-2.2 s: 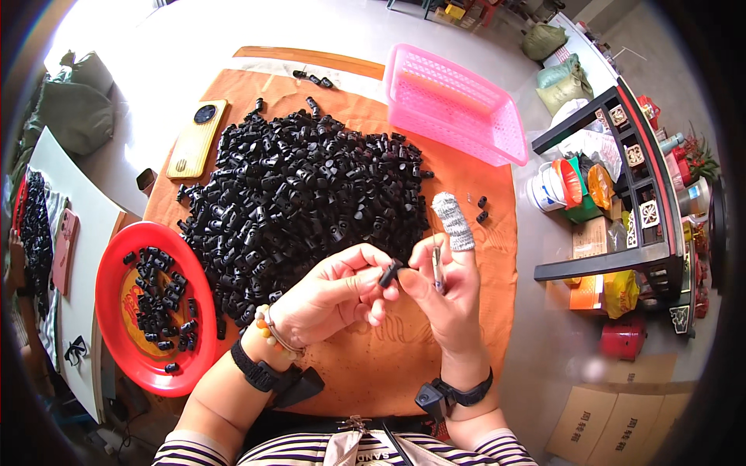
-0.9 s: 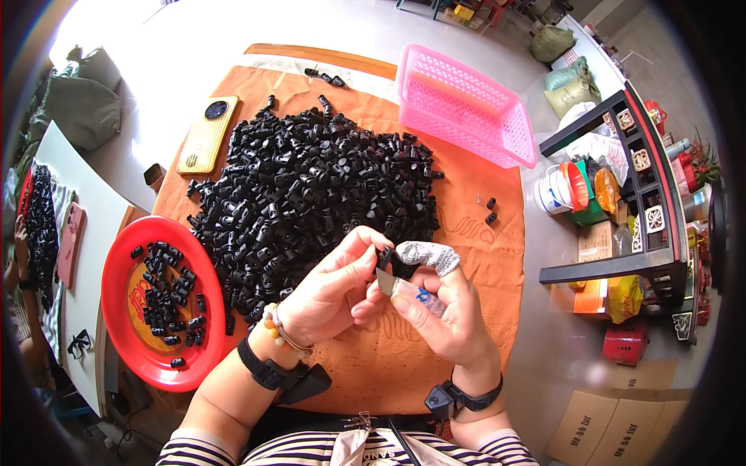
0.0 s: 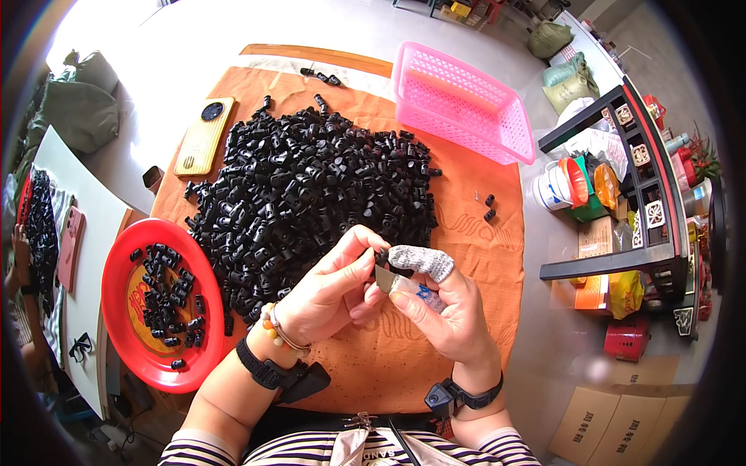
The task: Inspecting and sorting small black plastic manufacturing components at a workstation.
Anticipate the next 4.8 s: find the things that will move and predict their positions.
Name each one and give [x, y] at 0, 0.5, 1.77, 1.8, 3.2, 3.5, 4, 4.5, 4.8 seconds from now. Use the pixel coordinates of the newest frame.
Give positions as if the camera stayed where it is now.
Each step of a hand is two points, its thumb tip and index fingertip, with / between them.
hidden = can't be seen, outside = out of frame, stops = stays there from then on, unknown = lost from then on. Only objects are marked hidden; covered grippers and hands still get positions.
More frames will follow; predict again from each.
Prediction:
small utility knife: [411, 289] [410, 287] [420, 268] [412, 269] [407, 284] [408, 285] [411, 283] [433, 275] [441, 269]
small black plastic component: [384, 259] [382, 257] [380, 263] [379, 259] [377, 254] [376, 254] [373, 258] [395, 276] [393, 272]
left hand: [368, 254]/[384, 249] [366, 255]/[382, 249] [370, 249]/[386, 249] [369, 248]/[384, 248] [365, 251]/[377, 240] [364, 253]/[375, 239] [361, 247]/[380, 247] [387, 265]/[396, 269] [385, 262]/[404, 265]
right hand: [400, 293]/[399, 256] [398, 292]/[397, 256] [410, 275]/[422, 226] [407, 278]/[418, 231] [396, 285]/[390, 257] [397, 284]/[388, 257] [401, 283]/[395, 254] [401, 272]/[414, 228] [417, 265]/[417, 235]

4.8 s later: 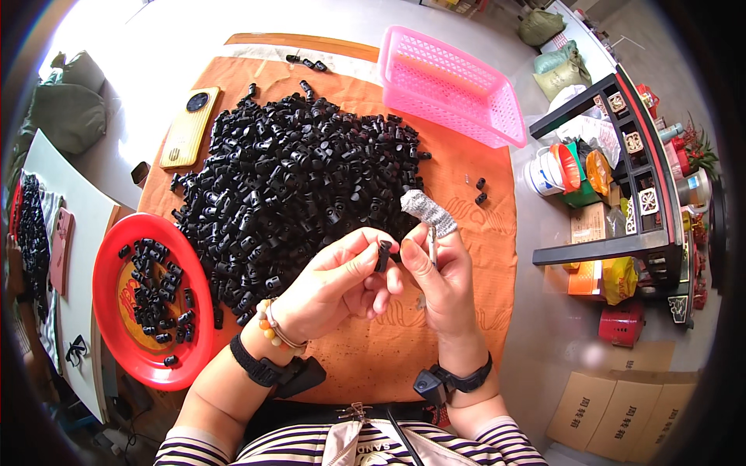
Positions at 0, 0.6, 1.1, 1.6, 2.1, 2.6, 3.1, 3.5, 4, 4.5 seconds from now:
small utility knife: [432, 253] [422, 252] [426, 237] [403, 241] [406, 241] [409, 249] [410, 278] [432, 288] [392, 302] [393, 301]
small black plastic component: [382, 256] [383, 259] [312, 222] hidden hidden hidden hidden hidden hidden hidden
small black plastic component: hidden hidden hidden hidden hidden hidden [388, 272] [374, 280] [362, 272] [365, 273]
left hand: [373, 247]/[394, 249] [373, 250]/[383, 260] [294, 213]/[303, 212] [138, 255]/[136, 258] [336, 278]/[332, 276] [379, 260]/[375, 262] [376, 275]/[378, 270] [362, 263]/[377, 266] [355, 258]/[365, 264] [356, 258]/[362, 266]
right hand: [406, 248]/[406, 219] [392, 254]/[401, 210] [407, 242]/[420, 199] [398, 245]/[403, 211] [400, 249]/[412, 202] [403, 256]/[413, 211] [383, 285]/[405, 214] [390, 294]/[414, 222] [375, 306]/[393, 249] [375, 307]/[391, 257]

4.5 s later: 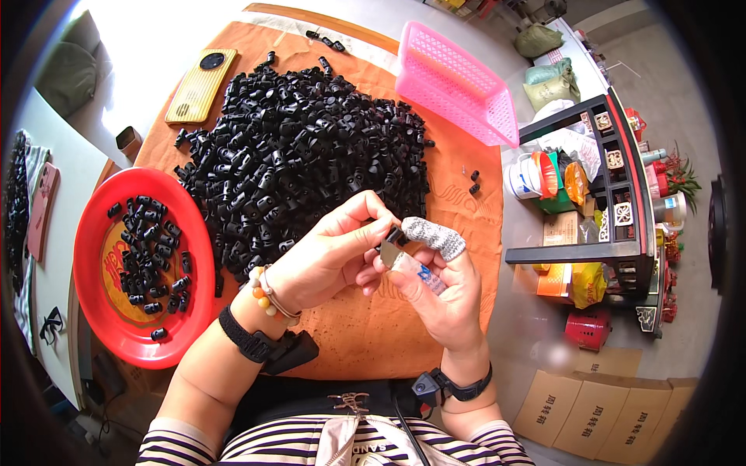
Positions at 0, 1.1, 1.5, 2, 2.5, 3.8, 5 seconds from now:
small utility knife: [411, 267] [418, 266] [412, 268] [412, 269] [416, 266] [420, 240] [453, 254]
left hand: [386, 221]/[389, 230] [387, 220]/[386, 230] [387, 220]/[385, 228] [386, 220]/[385, 228] [385, 221]/[384, 229] [390, 227]/[387, 235] [146, 225]/[142, 231]
right hand: [395, 272]/[411, 226] [403, 269]/[413, 234] [398, 272]/[408, 232] [397, 275]/[407, 232] [398, 270]/[407, 231] [407, 247]/[421, 193] [448, 236]/[434, 224]

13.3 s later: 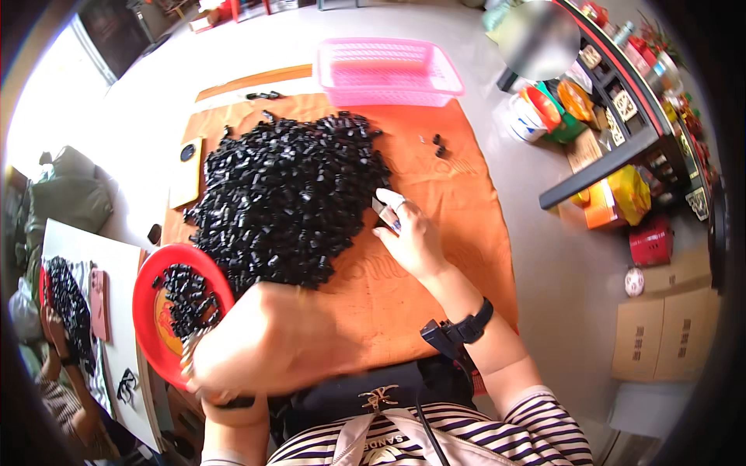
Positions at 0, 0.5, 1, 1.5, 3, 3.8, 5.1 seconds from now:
small utility knife: [388, 217] [390, 213] [365, 213] [343, 223] stops
small black plastic component: hidden [358, 213] [327, 210] [313, 208] [321, 213] [327, 212] [330, 215]
left hand: [348, 354]/[342, 343] [343, 209]/[353, 215] [318, 205]/[331, 201] [298, 198]/[315, 194] [310, 203]/[319, 203] [312, 204]/[319, 205] [314, 207]/[322, 212]
right hand: [379, 230]/[385, 197] [362, 229]/[370, 171] [340, 225]/[341, 177] [333, 228]/[332, 190] [331, 232]/[330, 197] stops

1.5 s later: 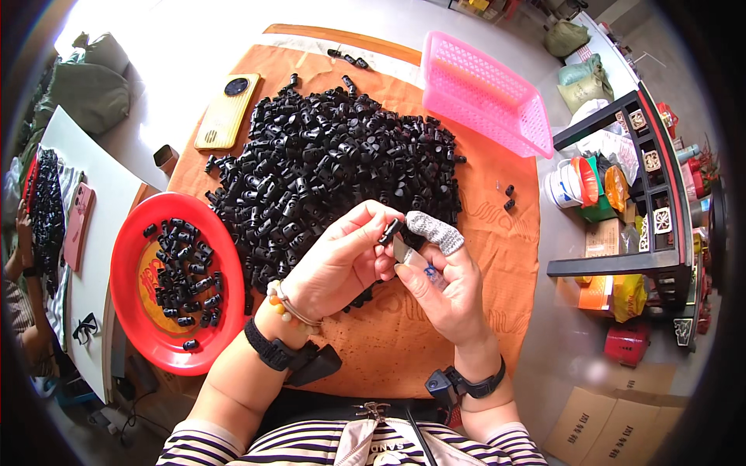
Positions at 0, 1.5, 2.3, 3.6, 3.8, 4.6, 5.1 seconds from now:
small black plastic component: [390, 232] [396, 240] [405, 243] [406, 248] [401, 251] [409, 249] [410, 250]
left hand: [378, 213]/[397, 216] [387, 223]/[397, 227] [390, 227]/[397, 230] [392, 232]/[398, 239] stops
right hand: [405, 265]/[416, 218] [402, 270]/[414, 227] [399, 274]/[417, 226] [406, 275]/[418, 234] stops

